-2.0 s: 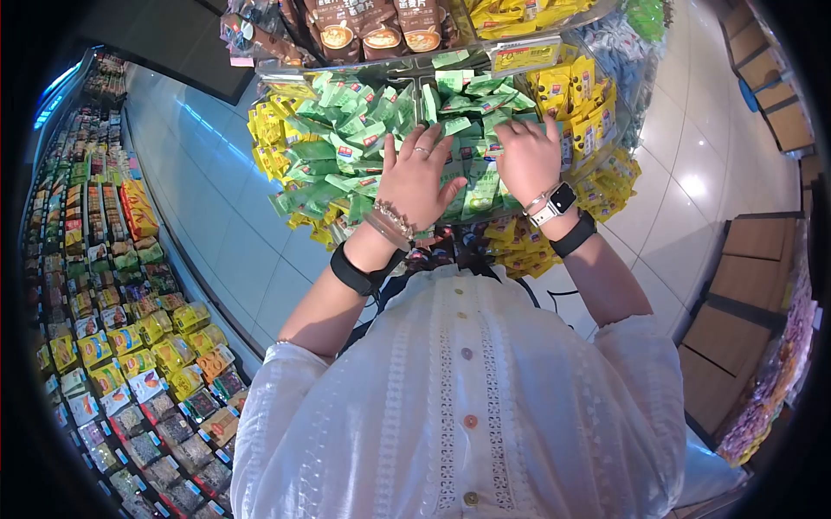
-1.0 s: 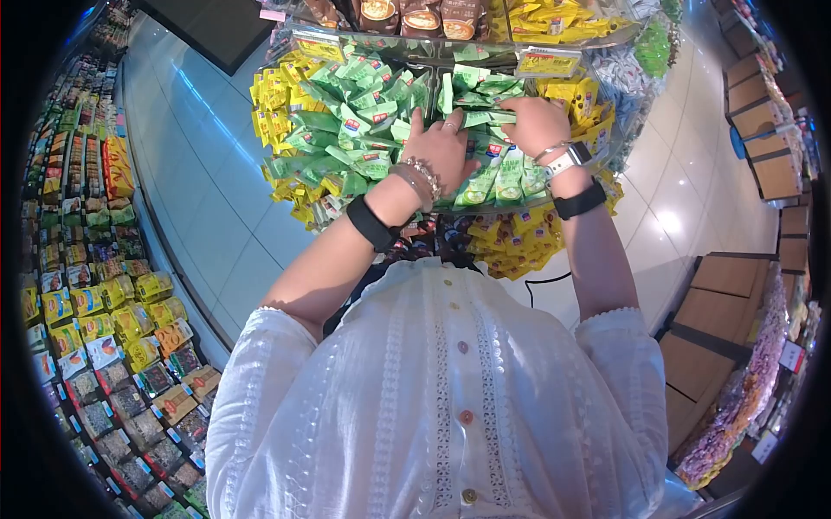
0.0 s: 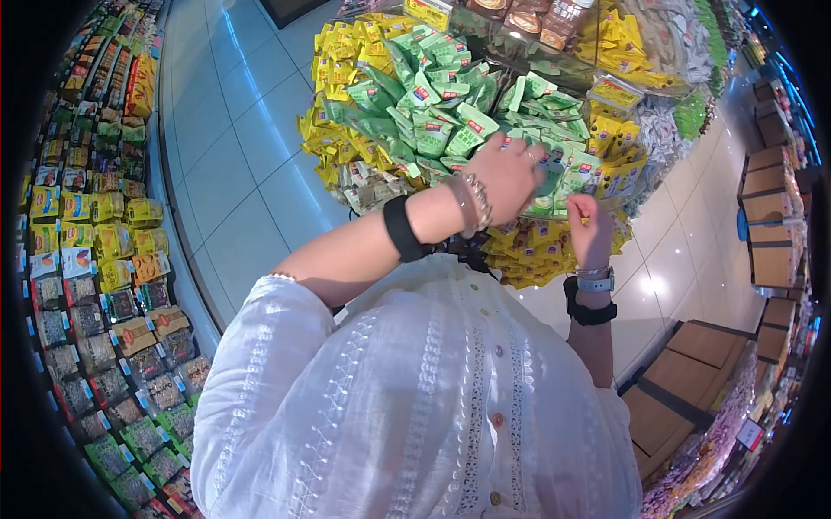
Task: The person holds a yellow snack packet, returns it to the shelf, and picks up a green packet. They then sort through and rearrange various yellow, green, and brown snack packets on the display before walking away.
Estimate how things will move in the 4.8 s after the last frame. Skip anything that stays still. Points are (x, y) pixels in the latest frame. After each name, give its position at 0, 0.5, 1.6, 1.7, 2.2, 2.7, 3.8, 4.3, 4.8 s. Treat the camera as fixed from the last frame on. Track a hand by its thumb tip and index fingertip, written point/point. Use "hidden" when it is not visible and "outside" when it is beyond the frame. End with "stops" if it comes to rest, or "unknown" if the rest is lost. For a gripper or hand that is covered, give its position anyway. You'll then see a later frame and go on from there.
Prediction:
left hand: (523, 191)/(529, 170) (439, 259)/(442, 249) (271, 205)/(284, 207) (269, 210)/(279, 209) (308, 227)/(319, 221) (395, 203)/(402, 190) (340, 196)/(352, 194) (346, 211)/(357, 208) (368, 193)/(361, 200)
right hand: (571, 202)/(574, 195) (532, 221)/(535, 220) (420, 282)/(427, 270) (416, 274)/(424, 263) (423, 276)/(432, 266) (463, 282)/(467, 274) (339, 256)/(345, 251) (331, 260)/(337, 258) (363, 246)/(379, 255)

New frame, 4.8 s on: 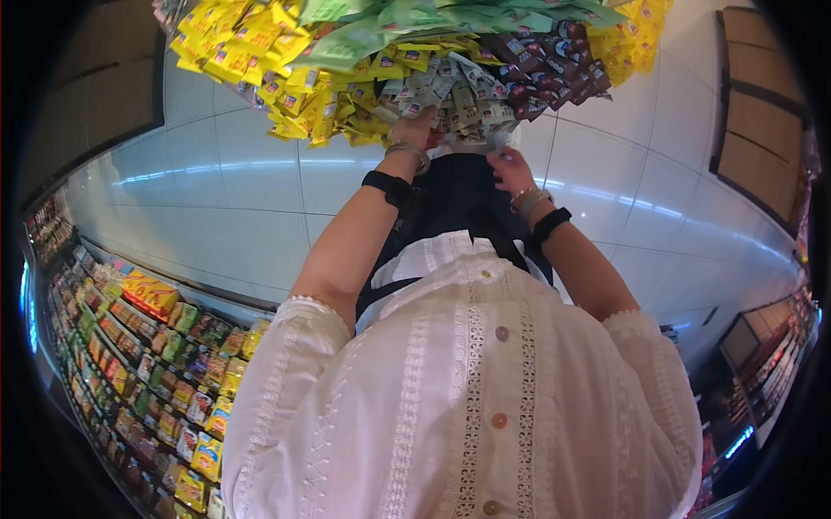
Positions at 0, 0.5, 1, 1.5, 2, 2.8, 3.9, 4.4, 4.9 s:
left hand: (435, 106)/(433, 119) (456, 95)/(454, 104) (479, 125)/(471, 107) (462, 109)/(466, 89) (469, 120)/(472, 88) (470, 173)/(476, 154) (470, 138)/(469, 142) (382, 192)/(377, 183) (374, 241)/(371, 235)
right hand: (485, 158)/(500, 149) (498, 120)/(503, 133) (499, 122)/(491, 133) (498, 133)/(492, 141) (487, 111)/(483, 125) (492, 134)/(493, 148) (485, 133)/(491, 148) (505, 90)/(501, 82) (492, 93)/(498, 89)

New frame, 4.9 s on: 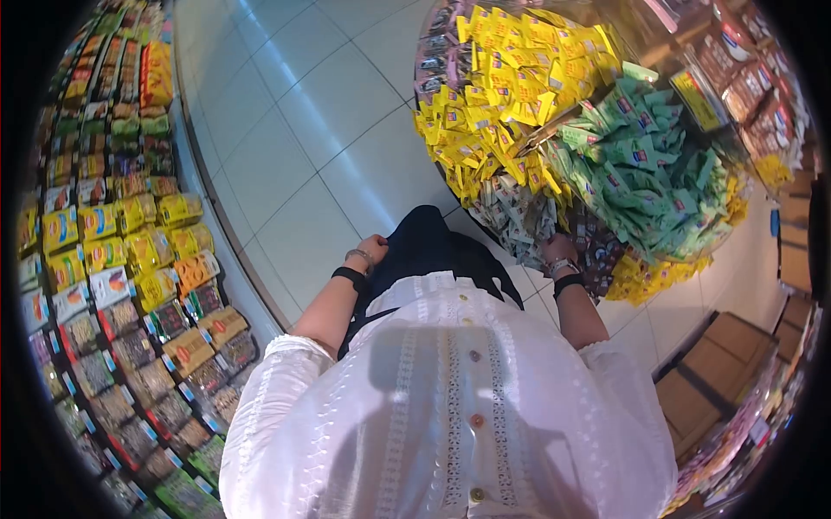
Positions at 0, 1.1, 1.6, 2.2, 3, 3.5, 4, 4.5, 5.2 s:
small silver-white wrapper: hidden (362, 192) (347, 154) (395, 26) (424, 17) outside (503, 39) (515, 40) (559, 44)
bunch of yellow snack packets: (539, 65) (539, 65) (539, 65) (539, 65) (539, 65) (539, 65) (555, 43) (563, 45) (556, 54)
left hand: (385, 247)/(384, 241) (351, 196)/(354, 195) (340, 158)/(338, 159) (379, 34)/(374, 38) (404, 4)/(396, 39) (449, 18)/outside (483, 47)/(523, 41) (500, 50)/(538, 44) (532, 60)/(574, 52)
right hand: (546, 241)/(549, 242) (360, 202)/(368, 201) (349, 157)/(358, 172) (403, 31)/(401, 51) (430, 25)/(417, 41) (482, 89)/(506, 81) (530, 82)/(544, 52) (542, 80)/(554, 49) (561, 68)/(582, 55)

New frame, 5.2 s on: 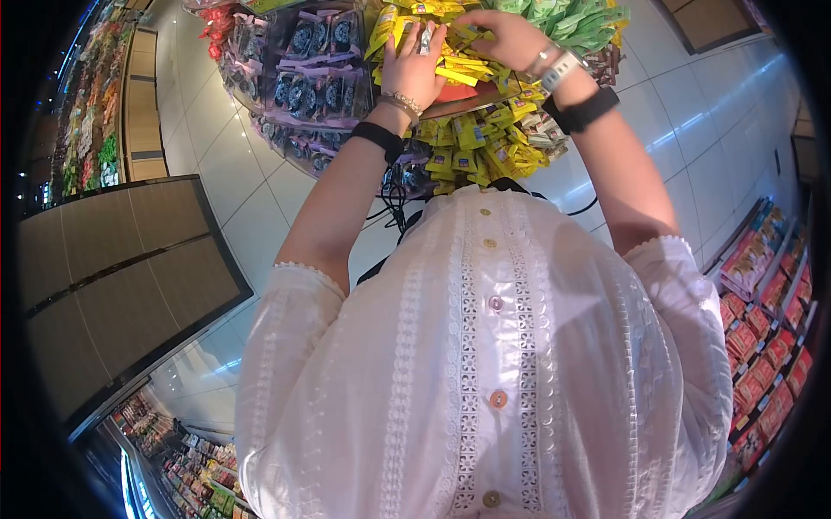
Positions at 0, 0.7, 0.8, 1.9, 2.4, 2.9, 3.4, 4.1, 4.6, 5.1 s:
small silver-white wrapper: (426, 40) (459, 94) (463, 93) (387, 112) (385, 130) (405, 121) (404, 105) (362, 81) (382, 70) (402, 60)
left hand: (439, 72)/(443, 27) (471, 126)/(488, 79) (474, 128)/(494, 81) (427, 122)/(411, 82) (392, 135)/(392, 97) (401, 126)/(407, 101) (425, 130)/(413, 98) (368, 88)/(371, 66) (384, 68)/(381, 56) (397, 70)/(391, 67)
right hand: (475, 44)/(457, 20) (509, 107)/(508, 76) (510, 107)/(508, 77) (510, 80)/(515, 55) (492, 71)/(506, 69) (517, 105)/(515, 83) (543, 128)/(534, 112) (695, 84)/(691, 83) (601, 144)/(597, 137) (527, 101)/(517, 85)

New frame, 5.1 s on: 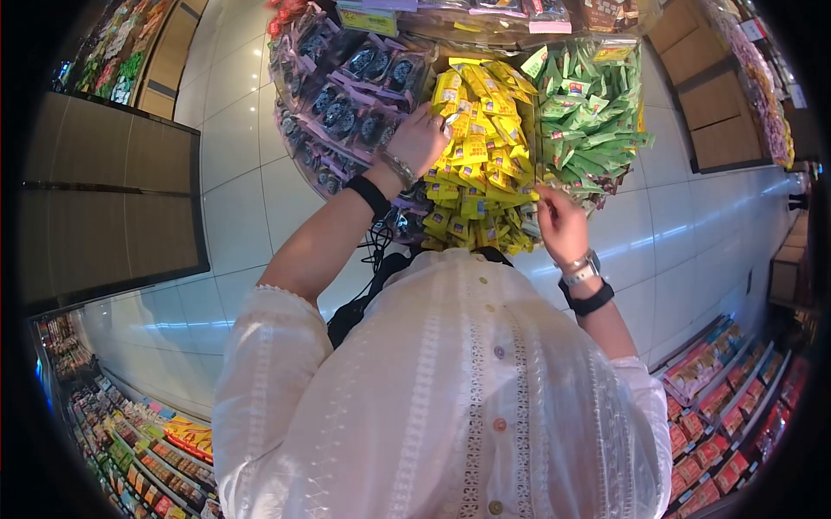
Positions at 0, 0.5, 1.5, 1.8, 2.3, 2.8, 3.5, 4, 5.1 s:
small silver-white wrapper: (449, 126) (415, 125) (416, 128) (470, 142) (431, 74) (448, 49) (450, 117) (451, 85) (476, 146)
bunch of yellow snack packets: (484, 123) (468, 110) (471, 109) (466, 108) (467, 103) (471, 108) (472, 108) (469, 105) (479, 112)
left hand: (442, 133)/(437, 129) (431, 147)/(429, 139) (438, 148)/(435, 123) (477, 176)/(484, 142) (450, 107)/(455, 83) (452, 72)/(456, 62) (452, 157)/(458, 126) (451, 118)/(455, 101) (470, 164)/(483, 144)
right hand: (542, 205)/(539, 189) (494, 103)/(491, 87) (501, 116)/(513, 92) (512, 100)/(516, 75) (494, 100)/(490, 97) (497, 119)/(492, 109) (490, 119)/(487, 108) (490, 106)/(486, 100) (511, 140)/(514, 132)

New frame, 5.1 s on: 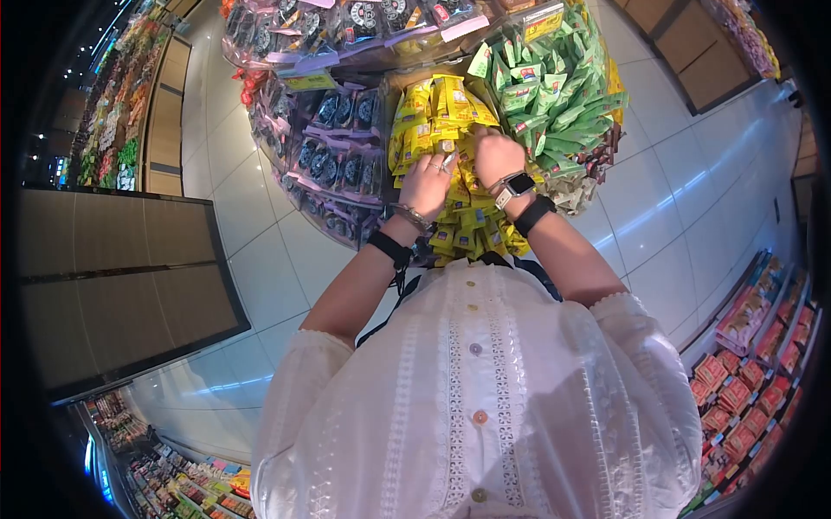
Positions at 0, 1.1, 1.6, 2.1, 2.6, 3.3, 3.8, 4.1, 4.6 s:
small silver-white wrapper: (448, 161) (474, 140) (456, 169) (436, 201) (447, 199) (432, 192) (412, 218) (394, 257) (351, 317)
bunch of yellow snack packets: (441, 127) (440, 128) (446, 128) (442, 131) (440, 133) (436, 134) (430, 140) (432, 140) (429, 162)
left hand: (447, 179)/(454, 157) (470, 154)/(470, 153) (456, 152)/(455, 153) (449, 208)/(454, 184) (441, 204)/(457, 177) (424, 195)/(445, 176) (422, 221)/(422, 193) (403, 254)/(397, 228) (362, 308)/(342, 292)
right hand: (480, 145)/(481, 136) (496, 162)/(499, 149) (490, 151)/(489, 142) (482, 186)/(475, 169) (488, 161)/(490, 162) (475, 198)/(452, 183) (450, 211)/(438, 183) (453, 201)/(432, 179) (407, 214)/(382, 208)

